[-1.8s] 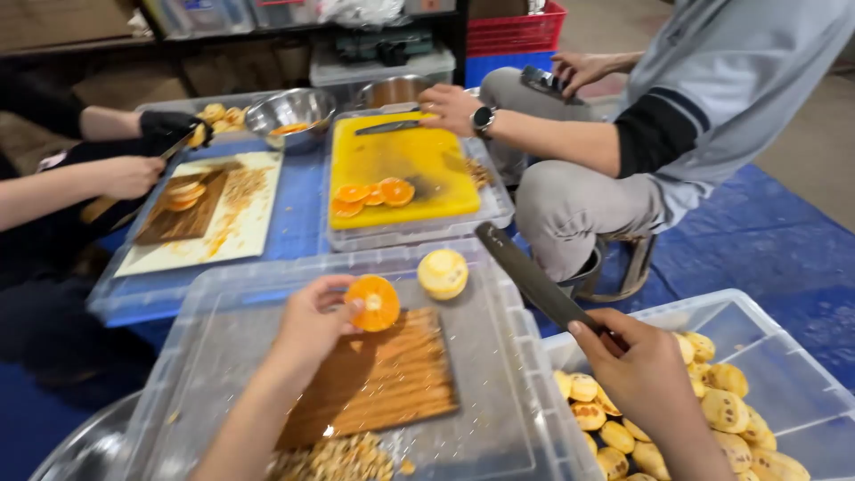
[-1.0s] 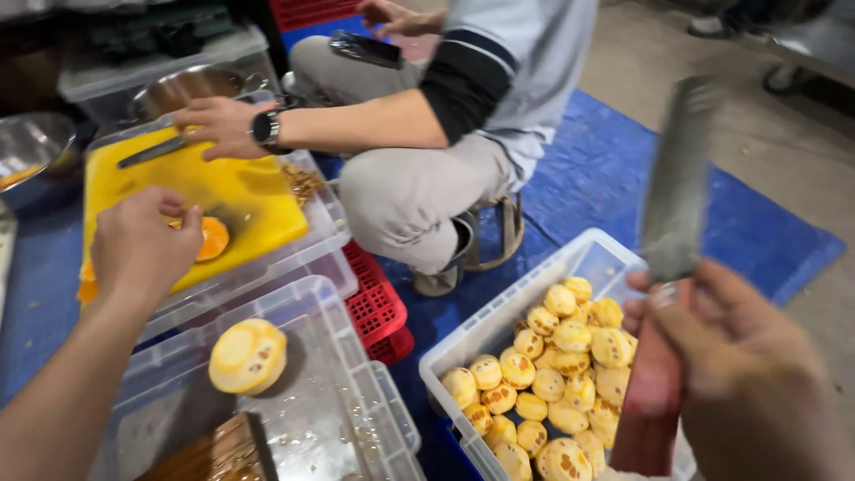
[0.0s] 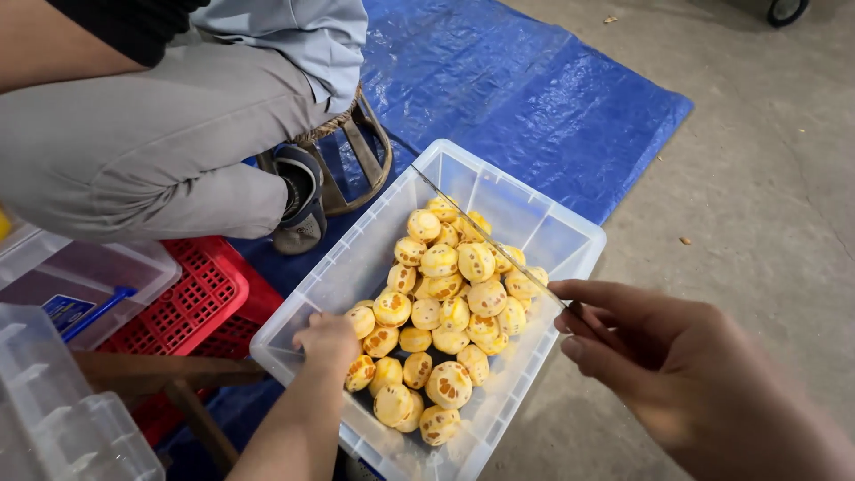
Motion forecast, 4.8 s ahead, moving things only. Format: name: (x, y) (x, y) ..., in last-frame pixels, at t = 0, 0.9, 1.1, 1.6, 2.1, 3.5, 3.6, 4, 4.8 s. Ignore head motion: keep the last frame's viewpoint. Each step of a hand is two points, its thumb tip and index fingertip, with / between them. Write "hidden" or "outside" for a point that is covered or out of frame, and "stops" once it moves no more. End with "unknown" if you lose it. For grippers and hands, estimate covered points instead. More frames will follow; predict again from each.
kitchen knife with red handle: (521, 271) (407, 236) (244, 312) outside outside outside outside outside outside
left hand: (346, 354)/(338, 326) (388, 412)/(383, 342) outside outside outside outside outside outside outside
right hand: (565, 346)/(546, 295) (426, 299)/(425, 239) (283, 385)/(286, 313) outside outside outside outside outside outside

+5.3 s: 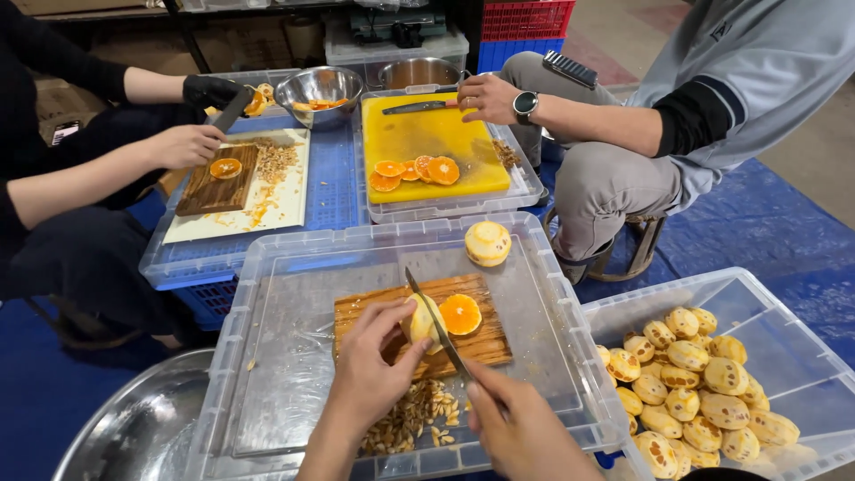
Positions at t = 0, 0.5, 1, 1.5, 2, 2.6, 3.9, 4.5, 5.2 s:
kitchen knife with red handle: (446, 342) (454, 367) (478, 394) (483, 382) (448, 374) (421, 331) (529, 329) (513, 285) (536, 271)
peeled orange: (423, 322) (415, 323) (390, 341) (409, 328) (402, 334) (407, 333) hidden (390, 333) (390, 333)
orange slice with seeds: hidden hidden hidden hidden hidden hidden (431, 323) (408, 299) (426, 351)
left hand: (425, 343)/(416, 303) (421, 337)/(410, 302) (410, 374)/(373, 300) (430, 353)/(411, 300) (419, 350)/(398, 300) (419, 351)/(404, 311) (465, 360)/(434, 280) (432, 311)/(407, 276) (466, 341)/(458, 306)
right hand: (470, 386)/(452, 355) (482, 410)/(462, 389) (516, 438)/(497, 414) (520, 435)/(507, 403) (484, 433)/(471, 393) (441, 372)/(423, 348) (565, 379)/(546, 350) (551, 328)/(531, 302) (568, 315)/(549, 288)

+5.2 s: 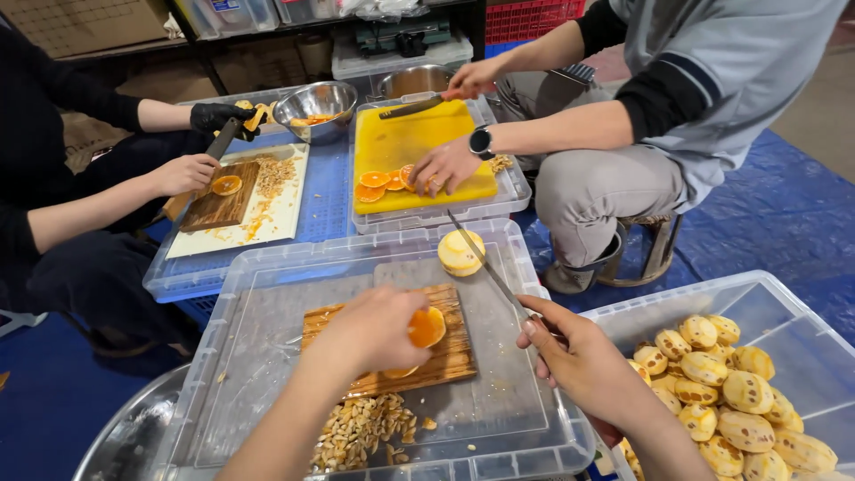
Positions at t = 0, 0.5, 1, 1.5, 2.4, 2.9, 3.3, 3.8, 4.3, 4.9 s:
kitchen knife with red handle: (500, 281) (506, 285) (504, 282) (516, 248) (501, 265) (476, 296) (481, 288) (478, 332) (476, 346) (485, 345)
orange end slice: (427, 327) (440, 324) (440, 325) (412, 199) (452, 173) stops
round orange slice: (423, 326) (436, 322) (437, 326) (407, 197) (436, 178) stops
orange slice with seeds: (398, 365) (398, 365) (398, 365) (398, 365) (398, 365) (404, 353) (403, 346) (385, 321) (387, 324) (394, 330)
left hand: (423, 354)/(423, 317) (454, 361)/(450, 307) (443, 341)/(437, 311) (420, 199)/(412, 190) (416, 240)/(403, 236) (407, 391)/(410, 324) (400, 334)/(397, 337) (375, 306)/(382, 305) (377, 307)/(386, 303) (385, 312)/(391, 318)
right hand: (530, 327)/(516, 298) (534, 329)/(521, 299) (532, 328)/(520, 298) (545, 306)/(538, 279) (538, 308)/(521, 292) (513, 329)/(504, 328) (520, 324)/(511, 324) (522, 356)/(512, 349) (521, 370)/(511, 357) (532, 367)/(521, 362)

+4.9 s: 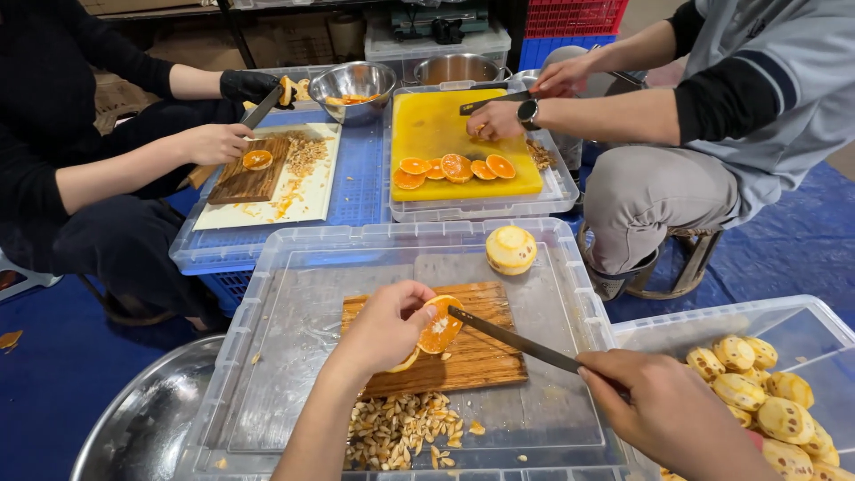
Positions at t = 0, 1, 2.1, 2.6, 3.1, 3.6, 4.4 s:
kitchen knife with red handle: (534, 349) (543, 348) (541, 344) (542, 351) (553, 331) (558, 332) (564, 321)
orange slice with seeds: (438, 325) (455, 301) (456, 296) (456, 292) (455, 304) stops
left hand: (433, 306)/(438, 312) (452, 294)/(458, 280) (451, 294)/(456, 273) (449, 292)/(457, 270) (447, 296)/(444, 285) (450, 298)/(451, 295) (450, 297)/(453, 293)
right hand: (588, 377)/(573, 370) (585, 373)/(566, 381) (586, 372)/(567, 379) (576, 379)/(570, 391) (602, 369)/(588, 370) (612, 371)/(599, 364) (614, 364)/(605, 364)

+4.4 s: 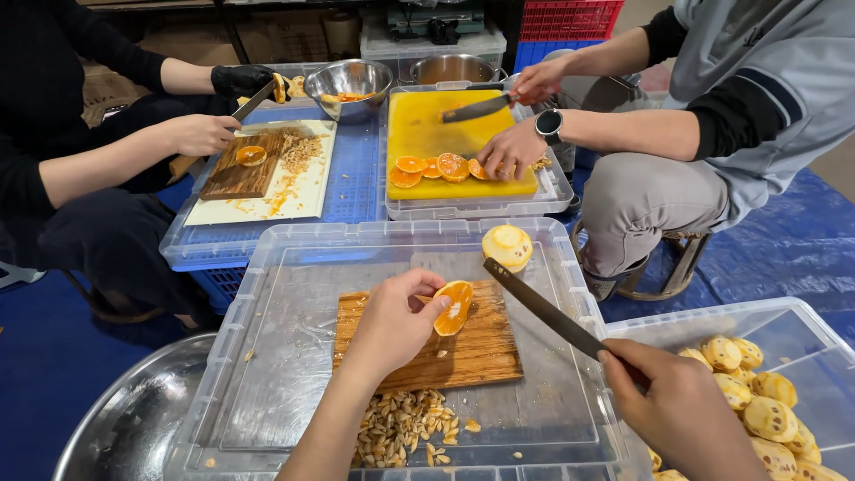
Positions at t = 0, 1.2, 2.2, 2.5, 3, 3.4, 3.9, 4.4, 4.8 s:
orange slice with seeds: (452, 307) (452, 310) (490, 334) (497, 339) (497, 339) (501, 338) (504, 342) (485, 344) (455, 354)
left hand: (446, 296)/(449, 291) (447, 297)/(448, 294) (431, 307)/(435, 288) (436, 323)/(434, 273) (437, 380)/(434, 412) (515, 344)/(487, 304) (527, 365)/(521, 304) (513, 376)/(496, 321) (482, 333)/(444, 338)
right hand: (607, 363)/(598, 364) (604, 364)/(596, 370) (579, 360)/(572, 346) (583, 359)/(584, 343) (588, 357)/(578, 345) (598, 353)/(592, 361) (607, 352)/(608, 378) (609, 353)/(605, 374) (602, 361)/(597, 379)

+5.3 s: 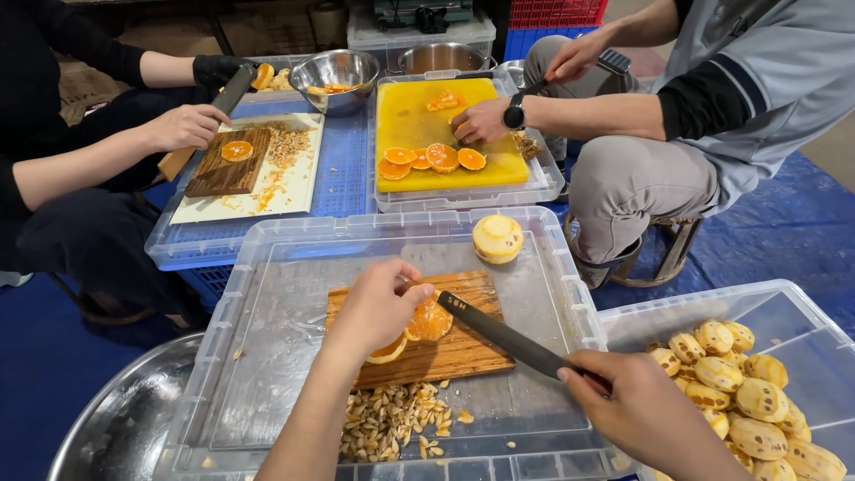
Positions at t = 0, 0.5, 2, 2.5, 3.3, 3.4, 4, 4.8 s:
kitchen knife with red handle: (521, 346) (521, 337) (530, 343) (529, 350) (547, 406) (536, 369) (543, 389) (544, 332)
orange slice with seeds: (427, 315) (436, 293) (439, 294) (436, 289) (429, 296) (422, 300) (436, 297) (442, 283)
left hand: (428, 285)/(423, 289) (429, 278)/(435, 272) (428, 276)/(432, 269) (424, 271)/(427, 266) (418, 278)/(433, 273) (413, 276)/(429, 276) (421, 293)/(434, 275) (421, 274)/(430, 280)
right hand: (565, 375)/(567, 395) (563, 370)/(571, 399) (576, 364)/(567, 367) (578, 372)/(570, 367) (582, 403)/(566, 397) (587, 391)/(575, 380) (594, 408)/(593, 417) (580, 367)/(582, 395)

